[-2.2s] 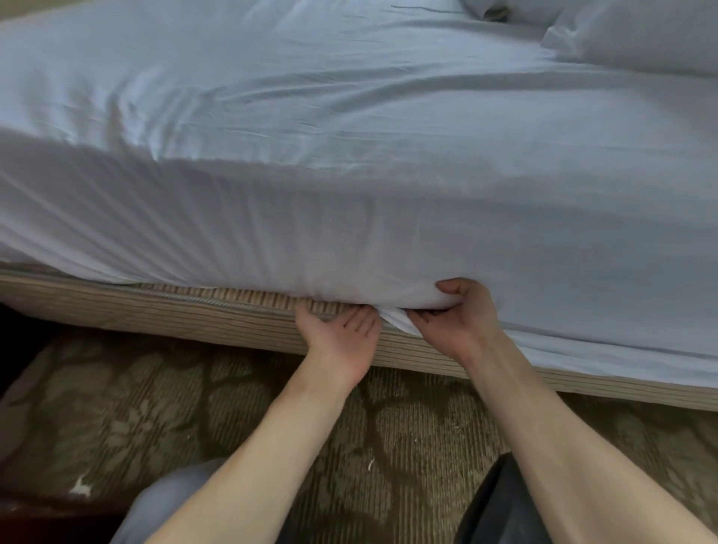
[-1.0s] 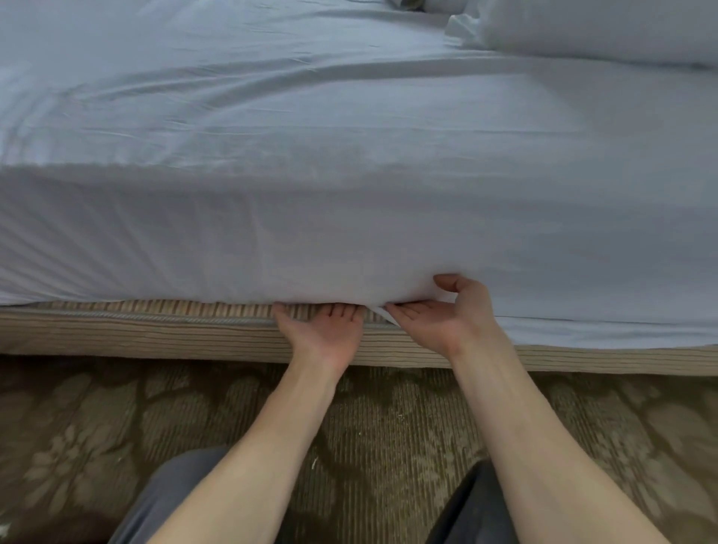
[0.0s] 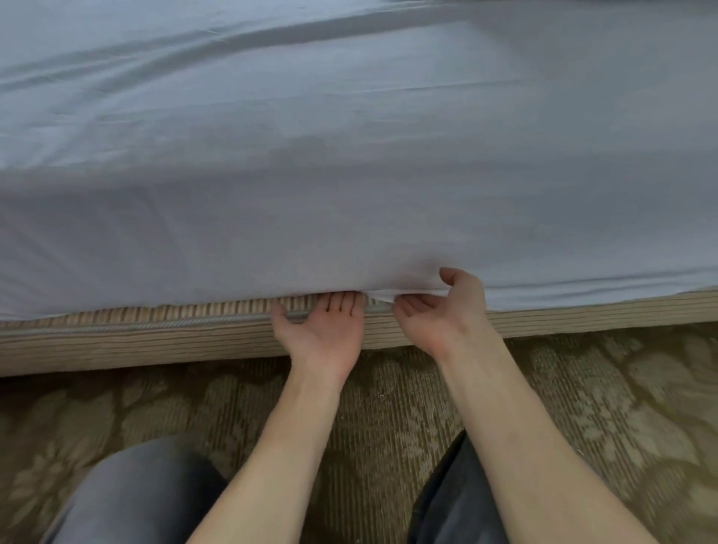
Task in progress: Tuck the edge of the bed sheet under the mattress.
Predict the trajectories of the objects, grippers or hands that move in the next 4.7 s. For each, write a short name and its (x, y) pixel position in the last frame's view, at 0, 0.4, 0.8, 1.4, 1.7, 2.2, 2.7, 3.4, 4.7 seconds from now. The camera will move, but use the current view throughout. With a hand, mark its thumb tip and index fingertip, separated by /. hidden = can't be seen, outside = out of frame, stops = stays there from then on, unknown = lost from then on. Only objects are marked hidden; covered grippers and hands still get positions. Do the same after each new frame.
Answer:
white bed sheet: (359, 151) (364, 145) (397, 142) (440, 128) (447, 138) (476, 133) (503, 128) (535, 135) (603, 129)
left hand: (289, 285)/(340, 279) (326, 287)/(380, 292) (335, 277)/(385, 272) (379, 282)/(421, 283) (378, 275)/(419, 280) (383, 277)/(416, 285) (449, 279)/(463, 280) (443, 284)/(468, 269) (556, 260)/(534, 283)
right hand: (428, 270)/(406, 284) (452, 260)/(416, 270) (451, 264)/(419, 263) (585, 259)/(518, 278) (582, 249)/(529, 284) (610, 267)/(585, 264) (629, 261)/(587, 268) (630, 251)/(594, 240) (713, 234)/(645, 251)

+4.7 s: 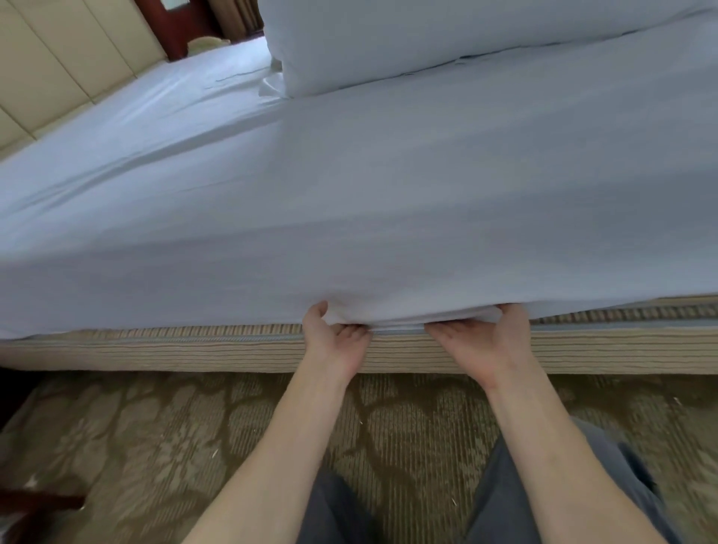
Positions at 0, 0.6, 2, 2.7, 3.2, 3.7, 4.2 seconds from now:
white bed sheet: (370, 191) (392, 192) (414, 193) (436, 189) (422, 185) (408, 188) (367, 190)
left hand: (338, 303)/(354, 321) (318, 303)/(359, 300) (413, 318)/(417, 320) (405, 294)/(440, 300) (374, 296)/(408, 315) (355, 295)/(387, 294) (313, 293)/(348, 294)
right hand: (483, 280)/(448, 294) (484, 285)/(451, 288) (524, 328)/(512, 335) (563, 300)/(518, 297) (546, 307)/(518, 298) (515, 301)/(497, 286) (466, 295)/(456, 283)

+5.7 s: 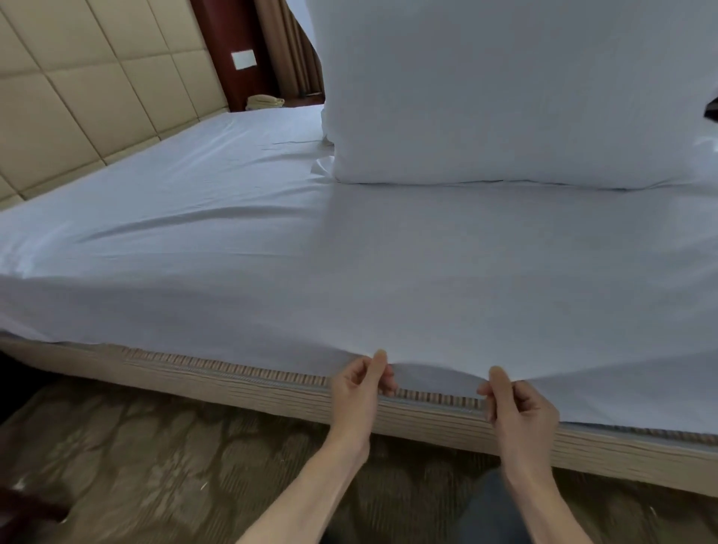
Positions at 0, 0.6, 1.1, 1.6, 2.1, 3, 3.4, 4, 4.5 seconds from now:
white bed sheet: (359, 264) (341, 256) (296, 251) (263, 239) (251, 244) (238, 244) (243, 243) (268, 242) (278, 247)
left hand: (383, 355)/(393, 376) (323, 313)/(338, 331) (272, 299)/(295, 325) (270, 312)/(277, 336) (270, 323)/(283, 349) (209, 319)/(214, 345) (220, 315)/(244, 326) (251, 340)/(256, 332) (258, 346)/(269, 358)
right hand: (495, 368)/(477, 393) (400, 314)/(380, 336) (400, 338)/(385, 360) (306, 299)/(288, 327) (304, 318)/(291, 354) (256, 328)/(246, 363) (265, 323)/(262, 336) (301, 348)/(300, 355) (307, 368)/(301, 375)

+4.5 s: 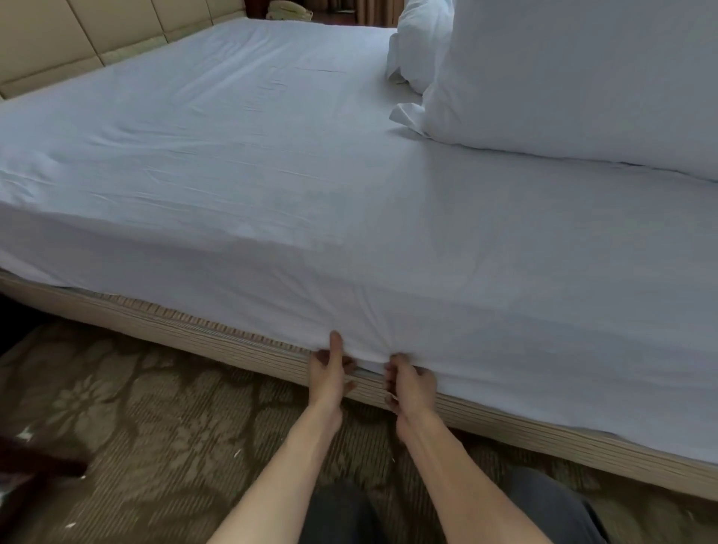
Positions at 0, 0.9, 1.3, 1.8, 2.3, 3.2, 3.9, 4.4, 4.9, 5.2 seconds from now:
white bed sheet: (365, 213) (356, 222) (366, 220) (350, 217) (416, 233) (537, 246) (675, 251) outside outside outside
left hand: (336, 330)/(340, 341) (335, 341)/(333, 334) (312, 340)/(328, 338) (279, 327)/(302, 326) (373, 367)/(385, 371) (467, 364)/(487, 374) (677, 373)/(688, 402) outside outside outside
right hand: (392, 360)/(385, 368) (408, 353)/(395, 345) (408, 355)/(397, 348) (411, 357)/(405, 343) (517, 398)/(508, 402) (648, 406)/(607, 400) outside outside outside outside

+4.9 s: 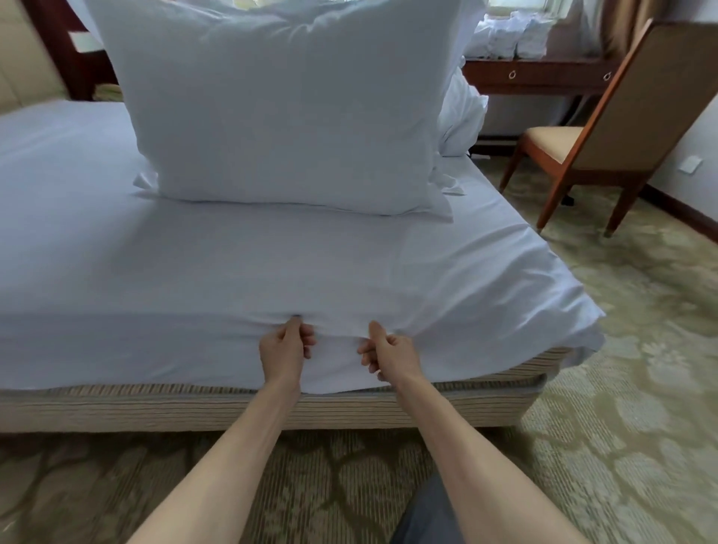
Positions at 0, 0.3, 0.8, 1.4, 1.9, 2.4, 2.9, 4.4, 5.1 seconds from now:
white bed sheet: (280, 264) (291, 262) (298, 271) (284, 268) (268, 269) (276, 273) (274, 270) (303, 274) (292, 270)
left hand: (296, 320)/(312, 335) (324, 305)/(349, 331) (330, 321)/(345, 337) (328, 322)/(345, 339) (256, 367)/(258, 384) (252, 386)/(256, 397) (246, 373)/(258, 373) (230, 373)/(263, 373) (241, 378)/(263, 387)
right hand: (374, 321)/(360, 354) (418, 316)/(408, 341) (454, 340)/(446, 361) (419, 310)/(406, 342) (344, 360)/(347, 375) (352, 378)/(353, 384) (343, 363)/(339, 379) (336, 386)/(337, 376) (342, 387)/(338, 391)

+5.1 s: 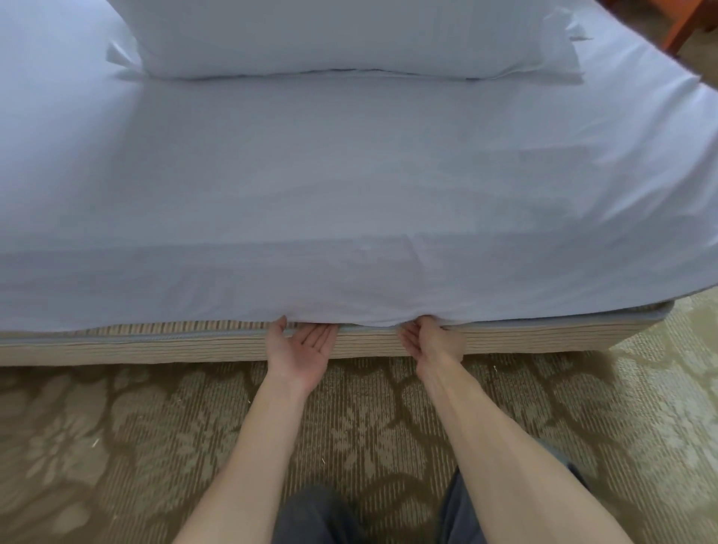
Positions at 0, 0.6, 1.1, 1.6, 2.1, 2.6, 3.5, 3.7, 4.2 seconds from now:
white bed sheet: (342, 174) (342, 173) (353, 172) (355, 169) (362, 181) (352, 183) (472, 187) (503, 193) (500, 197)
left hand: (296, 314)/(321, 321) (302, 306)/(335, 306) (300, 299)/(335, 296) (340, 305)/(372, 305) (346, 302)/(371, 308) (362, 311)/(377, 307) (625, 294)/(634, 302) (657, 278)/(657, 301) (612, 328)/(589, 334)
right hand: (416, 319)/(411, 323) (444, 299)/(427, 307) (447, 306)/(429, 299) (461, 297)/(441, 291) (452, 306)/(437, 297) (463, 302)/(451, 294) outside outside (676, 334)/(683, 364)

